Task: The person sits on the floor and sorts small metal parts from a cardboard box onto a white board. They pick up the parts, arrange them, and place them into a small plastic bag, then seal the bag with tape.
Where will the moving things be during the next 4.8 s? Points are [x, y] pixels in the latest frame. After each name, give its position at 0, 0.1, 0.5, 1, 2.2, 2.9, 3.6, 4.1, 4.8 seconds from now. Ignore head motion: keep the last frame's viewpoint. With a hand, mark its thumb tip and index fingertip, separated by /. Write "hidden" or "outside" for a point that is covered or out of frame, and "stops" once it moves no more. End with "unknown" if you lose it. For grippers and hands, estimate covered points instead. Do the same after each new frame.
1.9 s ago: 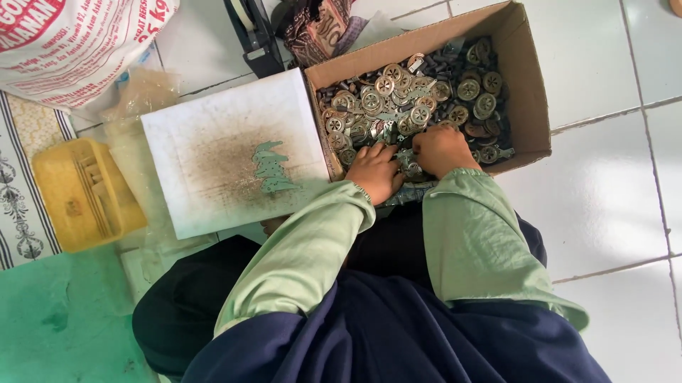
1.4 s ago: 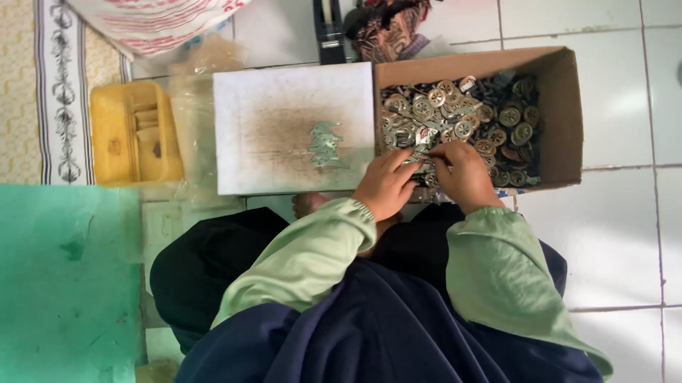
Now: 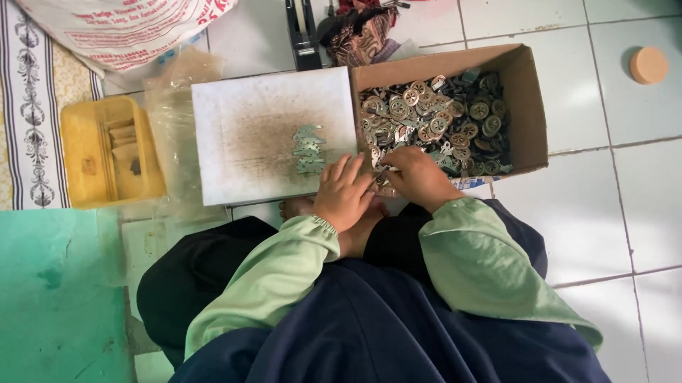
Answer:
flat silver metal lever: [382, 173] [411, 160] [413, 155] [414, 149] [304, 175] [314, 177] [312, 173] [314, 180] [311, 174]
left hand: [371, 193]/[370, 177] [391, 190]/[390, 176] [420, 181]/[404, 171] [408, 161]/[412, 142] [302, 190]/[299, 183] [303, 192]/[299, 182] [304, 190]/[303, 175] [304, 191]/[305, 178] [420, 193]/[413, 174]
right hand: [388, 172]/[382, 160] [420, 161]/[416, 151] [438, 157]/[434, 152] [425, 145]/[420, 143] [311, 180]/[310, 179] [326, 183]/[326, 168] [309, 190]/[324, 155] [320, 186]/[325, 160] [436, 150]/[433, 150]

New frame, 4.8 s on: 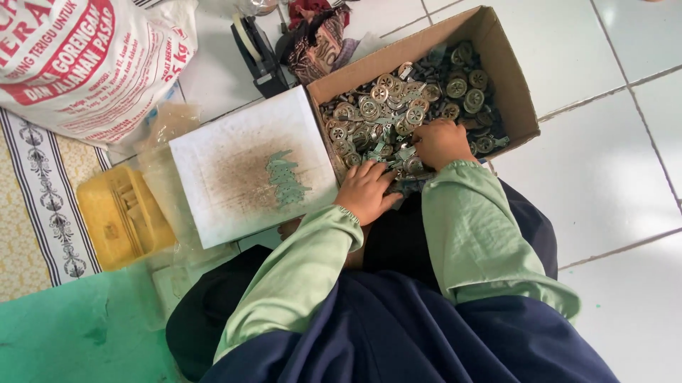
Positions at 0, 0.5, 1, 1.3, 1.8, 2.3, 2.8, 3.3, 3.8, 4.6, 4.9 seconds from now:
flat silver metal lever: hidden hidden hidden hidden hidden hidden hidden [390, 146] [290, 154] [277, 154] [279, 158]
left hand: [401, 195]/[393, 175] [404, 196]/[386, 175] [403, 197]/[384, 176] [405, 197]/[384, 176] [403, 197]/[381, 177] [404, 199]/[380, 182] [407, 197]/[381, 181] [403, 197]/[396, 179] [261, 183]/[256, 170] [259, 190]/[259, 175] [260, 190]/[265, 184]
right hand: [419, 141]/[416, 141] [416, 145]/[408, 145] [417, 149]/[411, 147] [412, 150]/[408, 149] [416, 137]/[409, 133] [413, 137]/[406, 121] [409, 148]/[405, 144] [401, 141]/[393, 139] [300, 158]/[292, 149] [292, 155]/[283, 152] [291, 162]/[282, 153]

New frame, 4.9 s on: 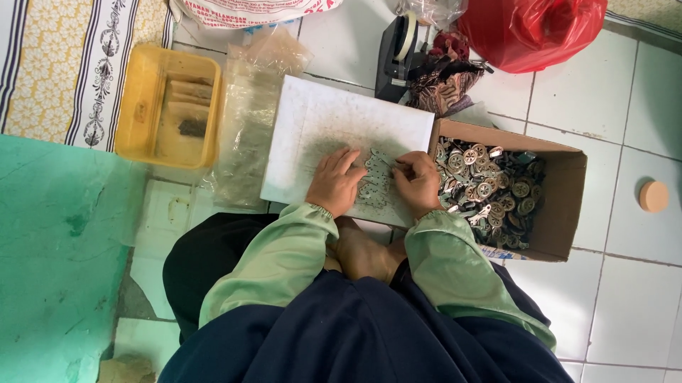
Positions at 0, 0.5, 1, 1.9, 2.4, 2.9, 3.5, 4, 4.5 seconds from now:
small clear plastic bag: hidden hidden hidden hidden [233, 155] [237, 178] [315, 268] [367, 250] [371, 294]
left hand: [356, 177]/[362, 174] [360, 179]/[370, 177] [357, 180]/[369, 172] [229, 190]/[223, 185] [214, 196]/[215, 177] [218, 189]/[211, 172] [300, 306]/[308, 292] [326, 292]/[327, 259] [356, 285]/[351, 284]
right hand: [394, 170]/[396, 159] [386, 175]/[393, 160] [389, 172]/[394, 159] [252, 179]/[249, 172] [252, 183]/[248, 182] [288, 236]/[284, 231] [337, 220]/[315, 207] [387, 241]/[411, 210] [393, 270]/[403, 263]

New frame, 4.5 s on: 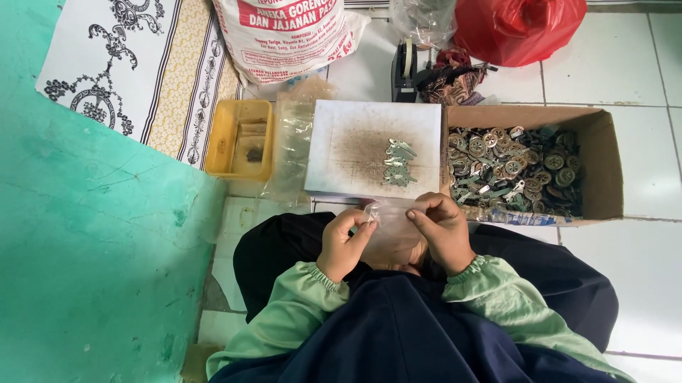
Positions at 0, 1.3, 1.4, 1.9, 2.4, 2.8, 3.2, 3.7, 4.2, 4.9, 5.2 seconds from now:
small clear plastic bag: [392, 232] [395, 240] [395, 240] [390, 243] [377, 233] [383, 232] [372, 244] [346, 226] [347, 227] [360, 223] [352, 225]
flat silver metal lever: [397, 181] [397, 181] [397, 181] [397, 181] [397, 181] [397, 181] [397, 181] [397, 181] [400, 187] [362, 204] hidden
left hand: [376, 221]/[372, 221] [383, 235]/[380, 233] [382, 235]/[379, 233] [378, 239]/[376, 237] [368, 227]/[354, 208] [370, 240]/[374, 234] [365, 236]/[365, 226] [319, 216]/[339, 204] [323, 222]/[342, 208] [342, 218]/[360, 205] [324, 221]/[345, 205]
right hand: [410, 214]/[418, 206] [413, 231]/[414, 212] [411, 232]/[413, 215] [400, 240]/[401, 221] [400, 229]/[401, 227] [391, 241]/[390, 236] [372, 263]/[373, 257] [409, 196]/[408, 182] [406, 199]/[404, 197] [376, 212]/[368, 208] [403, 195]/[402, 185]

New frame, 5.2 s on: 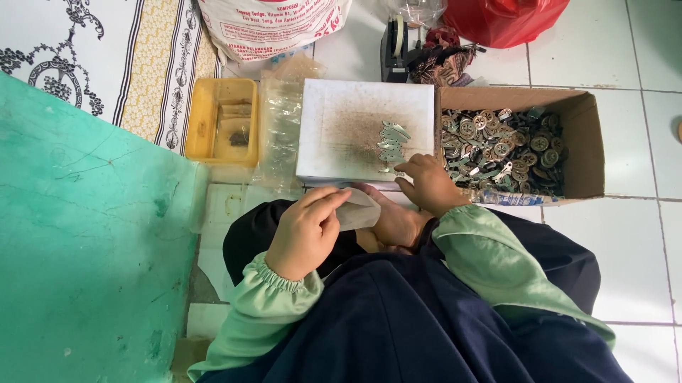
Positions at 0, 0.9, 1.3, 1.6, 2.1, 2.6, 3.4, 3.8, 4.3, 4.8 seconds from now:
small clear plastic bag: [357, 211] [368, 203] [376, 201] [370, 204] [375, 202] [380, 206] [368, 194] [355, 180] [367, 183] [360, 156]
flat silver metal lever: [392, 162] [369, 197] hidden hidden hidden hidden hidden hidden hidden hidden
flat silver metal lever: hidden [393, 159] [393, 159] [392, 167] [410, 166] hidden hidden hidden hidden hidden
left hand: [327, 207]/[350, 190] [346, 199]/[364, 182] [348, 199]/[369, 182] [342, 204]/[362, 185] [351, 201]/[369, 183] [349, 205]/[372, 187] [339, 195]/[356, 175] [328, 183]/[342, 162] [336, 180]/[355, 161] [330, 159]/[345, 135]
right hand: [400, 178]/[398, 169] [390, 194]/[381, 194] [404, 175]/[406, 160] [400, 182]/[401, 172] [426, 172]/[419, 169] [411, 156]/[407, 149] [388, 186]/[397, 167] [410, 167]/[406, 166] [412, 140]/[407, 131] [388, 171]/[398, 155]

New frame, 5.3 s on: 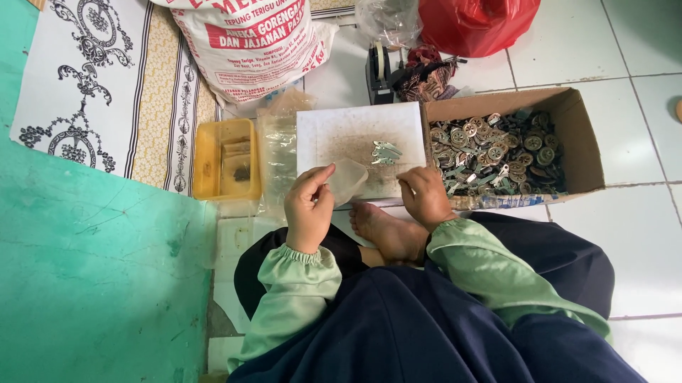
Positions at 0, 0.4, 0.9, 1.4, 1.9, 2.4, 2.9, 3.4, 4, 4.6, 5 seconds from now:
small clear plastic bag: [346, 182] [350, 179] [361, 176] [343, 178] [344, 180] [354, 183] [366, 170] [350, 175] [355, 187] [356, 193] [376, 174]
flat silver metal lever: [383, 161] [383, 162] [383, 163] [383, 164] [383, 184] [352, 174] hidden hidden hidden hidden hidden
flat silver metal lever: hidden hidden hidden hidden [375, 157] [379, 161] [381, 163] [383, 165] [385, 195] [361, 188] hidden
left hand: [324, 187]/[332, 165] [324, 184]/[333, 161] [331, 177]/[344, 157] [320, 187]/[330, 166] [321, 188]/[329, 166] [334, 186]/[343, 165] [339, 168]/[348, 147] [323, 180]/[331, 157] [327, 184]/[335, 160] [332, 186]/[343, 166] [343, 168]/[358, 173]
right hand: [401, 179]/[396, 176] [383, 151]/[374, 140] [394, 170]/[397, 166] [391, 178]/[393, 175] [389, 200]/[391, 195] [367, 165]/[357, 157] [395, 168]/[398, 157] [390, 174]/[395, 175] [393, 197]/[399, 198] [373, 173]/[370, 166] [382, 183]/[394, 175]

